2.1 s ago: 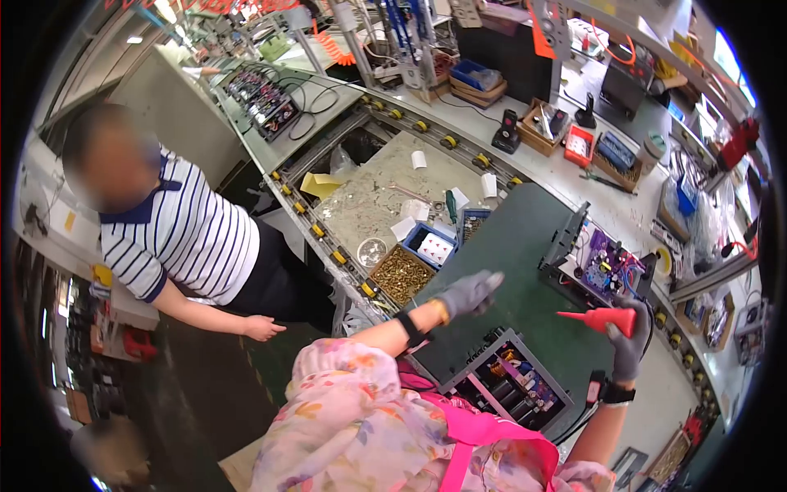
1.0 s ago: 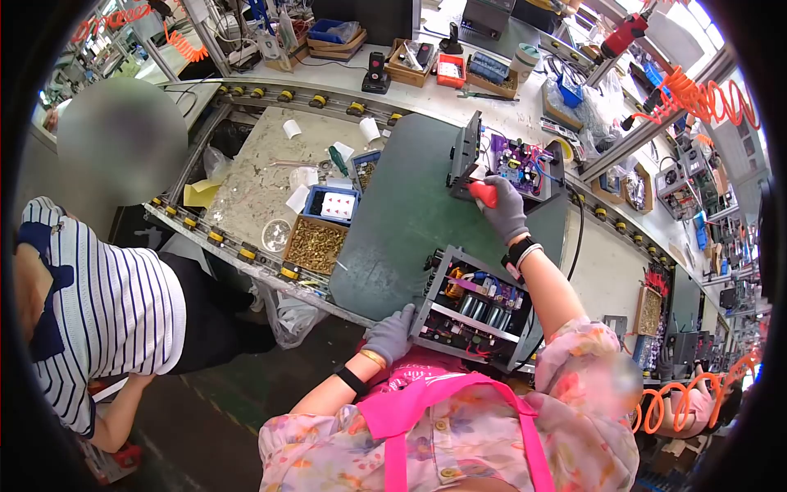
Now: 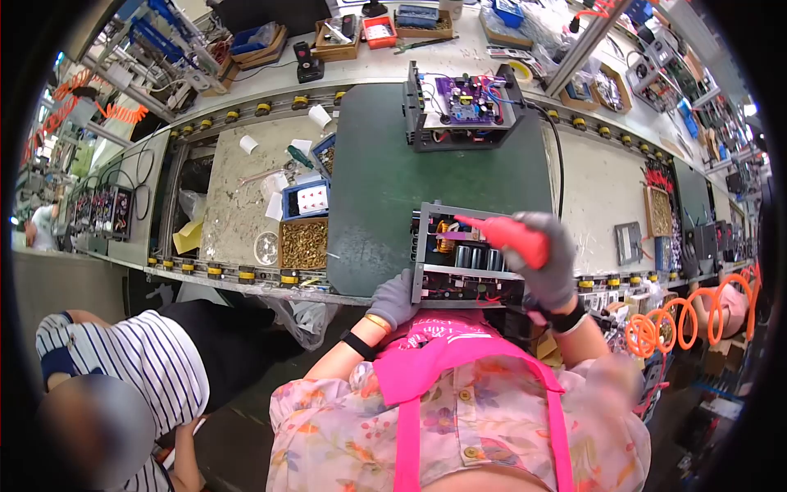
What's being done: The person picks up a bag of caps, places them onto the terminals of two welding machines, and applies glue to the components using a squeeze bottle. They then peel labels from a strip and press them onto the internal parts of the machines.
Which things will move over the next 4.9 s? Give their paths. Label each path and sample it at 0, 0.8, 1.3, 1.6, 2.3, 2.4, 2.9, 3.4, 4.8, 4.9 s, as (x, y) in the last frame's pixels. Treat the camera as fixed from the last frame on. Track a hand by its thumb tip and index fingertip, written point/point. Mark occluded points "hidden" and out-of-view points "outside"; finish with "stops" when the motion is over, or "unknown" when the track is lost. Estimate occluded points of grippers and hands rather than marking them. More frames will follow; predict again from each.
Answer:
red squeeze glue bottle: (512, 237) (498, 265) (554, 331) (549, 325) (548, 323) (547, 322) (542, 312) (556, 302) (523, 311) (523, 310)
left hand: (420, 296)/(408, 279) (419, 299)/(410, 276) (417, 303)/(416, 276) (414, 302)/(410, 281) (417, 300)/(412, 283) (416, 299)/(412, 283) (419, 300)/(410, 274) (420, 302)/(409, 275) (444, 323)/(427, 295) (443, 322)/(426, 295)
right hand: (508, 240)/(526, 216) (494, 274)/(518, 257) (554, 334)/(574, 325) (549, 327)/(569, 320) (547, 326)/(567, 318) (545, 325)/(566, 317) (549, 317)/(563, 307) (543, 286)/(532, 271) (517, 315)/(536, 299) (517, 315)/(536, 299)

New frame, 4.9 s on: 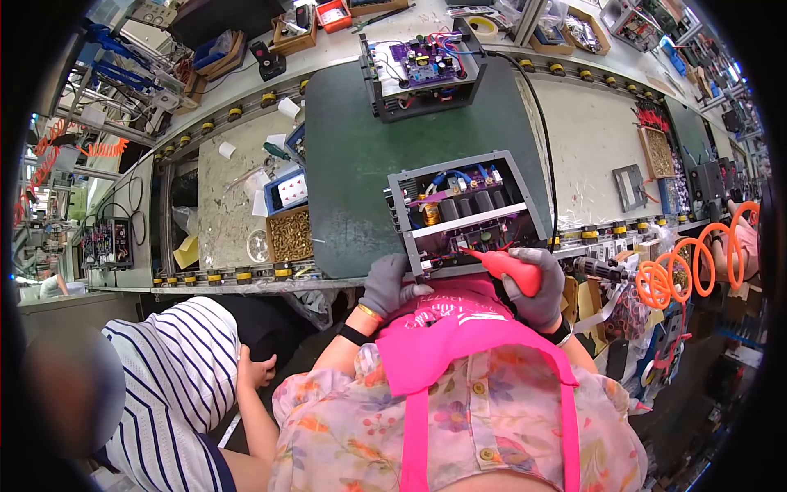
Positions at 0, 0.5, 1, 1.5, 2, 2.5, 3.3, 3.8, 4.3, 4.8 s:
red squeeze glue bottle: (510, 269) (515, 267) (503, 265) (489, 266) (505, 243) (555, 239) (524, 211) stops
open welding machine with purple circuit board: (466, 213) (467, 213) (467, 209) (466, 207) (463, 190) (464, 197) (460, 189) stops
left hand: (432, 293)/(411, 266) (433, 293)/(412, 266) (431, 281)/(418, 250) (431, 282)/(414, 254) (417, 233)/(413, 216) (412, 227)/(414, 214) (417, 239)/(412, 214) (417, 243)/(414, 220) stops
right hand: (505, 275)/(522, 254) (509, 272)/(525, 253) (500, 272)/(520, 244) (488, 271)/(499, 245) (498, 276)/(531, 253) (548, 256)/(583, 233) (529, 230)/(554, 206) stops

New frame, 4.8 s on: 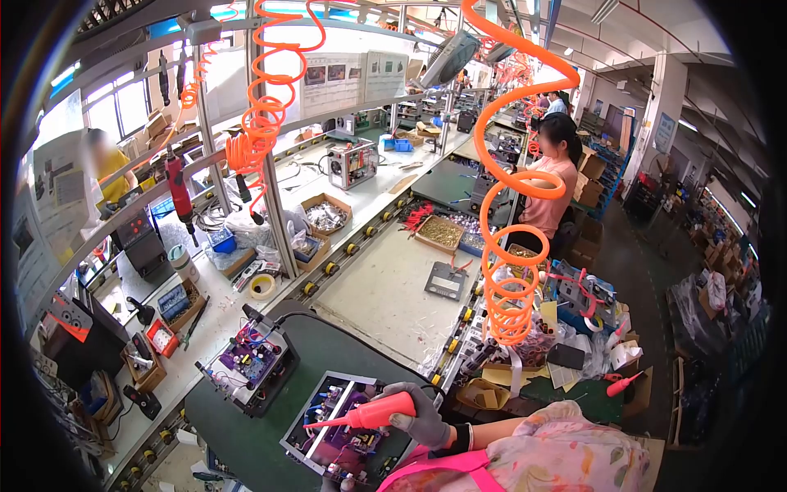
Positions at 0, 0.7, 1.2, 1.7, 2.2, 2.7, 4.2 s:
red squeeze glue bottle: (378, 413) (382, 386) (348, 424) (335, 430) (333, 428) (338, 430) (348, 455)
open welding machine with purple circuit board: (341, 428) (319, 414) (319, 415) (323, 417) (324, 416) (327, 418) (309, 409)
left hand: (350, 476)/(337, 464) (283, 443)/(297, 441) (285, 448)/(299, 445) (294, 455)/(307, 454) (297, 455)/(310, 457) (296, 457)/(310, 454) (260, 430)/(275, 433)
right hand: (389, 418)/(388, 394) (395, 388)/(393, 362) (351, 431)/(347, 408) (338, 435)/(331, 417) (334, 432)/(324, 414) (341, 431)/(331, 412) (354, 459)/(344, 449)

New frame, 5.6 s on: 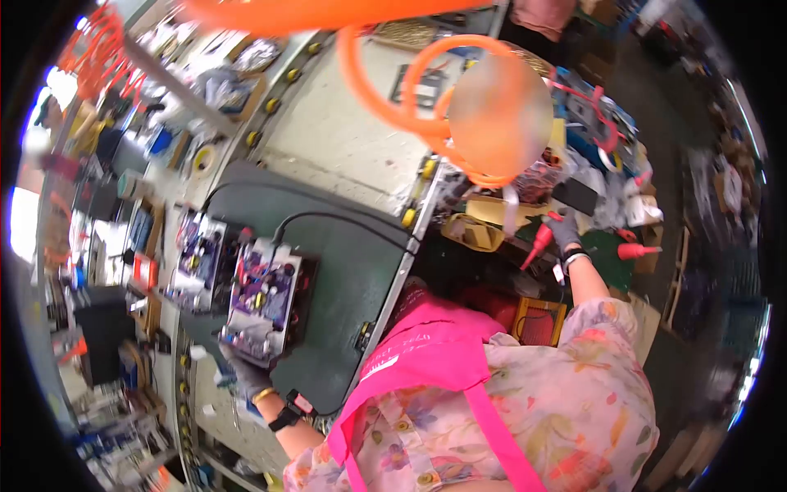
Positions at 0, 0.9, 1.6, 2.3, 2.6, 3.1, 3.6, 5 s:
white strip of red triangle labels: (256, 393) (256, 393) (256, 393) (256, 393) (247, 403) (258, 396) (256, 397) (285, 411)
left hand: (219, 346)/(235, 328) (258, 392)/(255, 406) (257, 416)/(255, 427) (242, 382)/(247, 384) (244, 405)/(241, 414) (256, 404)/(258, 410) (256, 408)/(261, 413) (284, 423)/(292, 423)
right hand: (545, 218)/(559, 212) (331, 333)/(327, 334) (281, 354)/(275, 357) (297, 357)/(291, 355) (296, 353)/(289, 349) (310, 357)/(303, 358) (330, 374)/(323, 372) (357, 379)/(348, 383)

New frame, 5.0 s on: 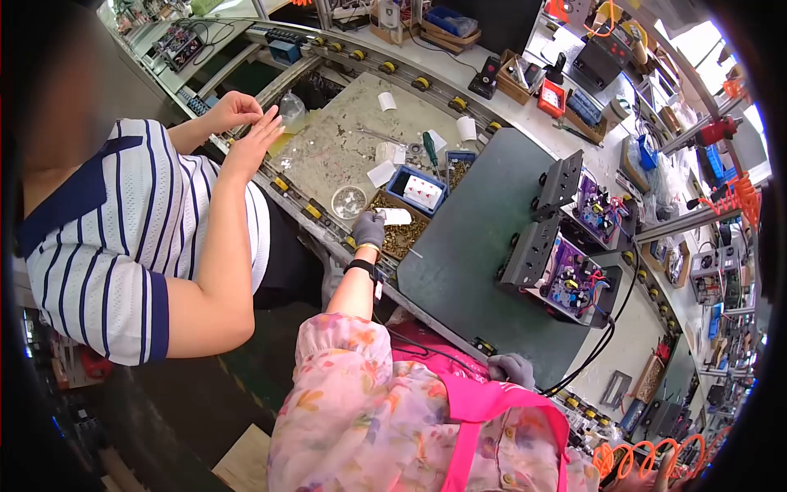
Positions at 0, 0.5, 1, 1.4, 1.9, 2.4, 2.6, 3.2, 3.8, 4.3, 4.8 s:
white strip of red triangle labels: (393, 216) (389, 229) (449, 271) (484, 311) (527, 324) (532, 323) (533, 319) (532, 315) (551, 299) (548, 304) (557, 302)
left hand: (380, 211)/(375, 217) (378, 216)/(377, 217) (438, 247)/(438, 240) (490, 315)/(498, 291) (527, 323)/(537, 304) (536, 317)/(546, 298) (538, 315)/(549, 295) (533, 311)/(545, 289) (543, 294)/(552, 264) (551, 294)/(559, 267) (557, 289)/(573, 255)
right hand: (493, 368)/(495, 361) (490, 343)/(490, 339) (474, 298)/(488, 273) (499, 322)/(503, 301) (553, 325)/(554, 311) (560, 321)/(559, 312) (558, 320)/(560, 310) (599, 269)/(601, 270) (575, 287)/(578, 271) (562, 297)/(563, 281) (575, 287)/(574, 276)

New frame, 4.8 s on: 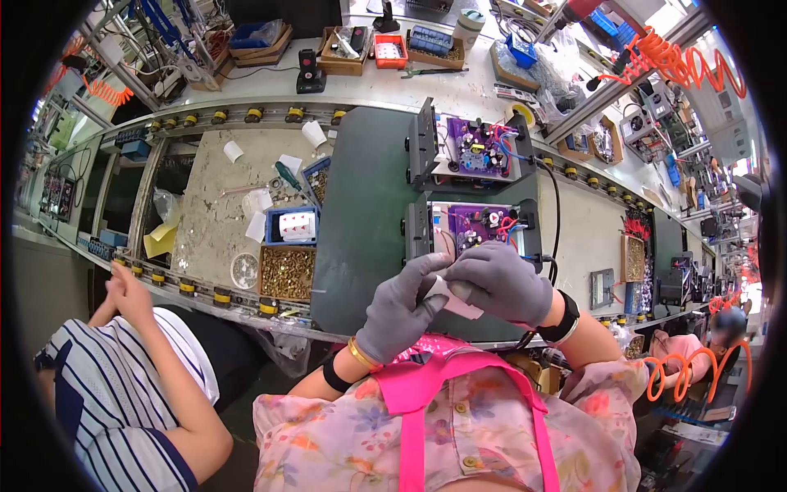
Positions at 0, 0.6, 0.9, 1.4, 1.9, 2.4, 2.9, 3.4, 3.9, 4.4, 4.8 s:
white strip of red triangle labels: (455, 298) (422, 289) (401, 260) (448, 303) (471, 366) (478, 377) (471, 382) (458, 379) (450, 373) (448, 364) (432, 364)
left hand: (439, 298)/(439, 255) (407, 295)/(416, 274) (391, 274)/(391, 252) (441, 323)/(439, 288) (463, 369)/(472, 346) (470, 380)/(482, 361) (463, 387)/(471, 365) (451, 385)/(465, 356) (444, 381)/(450, 321) (447, 370)/(447, 317) (427, 371)/(429, 344)
right hand: (456, 290)/(450, 278) (491, 122)/(492, 121) (496, 124)/(499, 124) (510, 293)/(508, 281) (492, 366)/(488, 357) (499, 382)/(497, 373) (499, 383)/(494, 377) (501, 343)/(501, 343) (481, 343)/(479, 333) (475, 319)/(468, 316) (481, 276)/(481, 274)

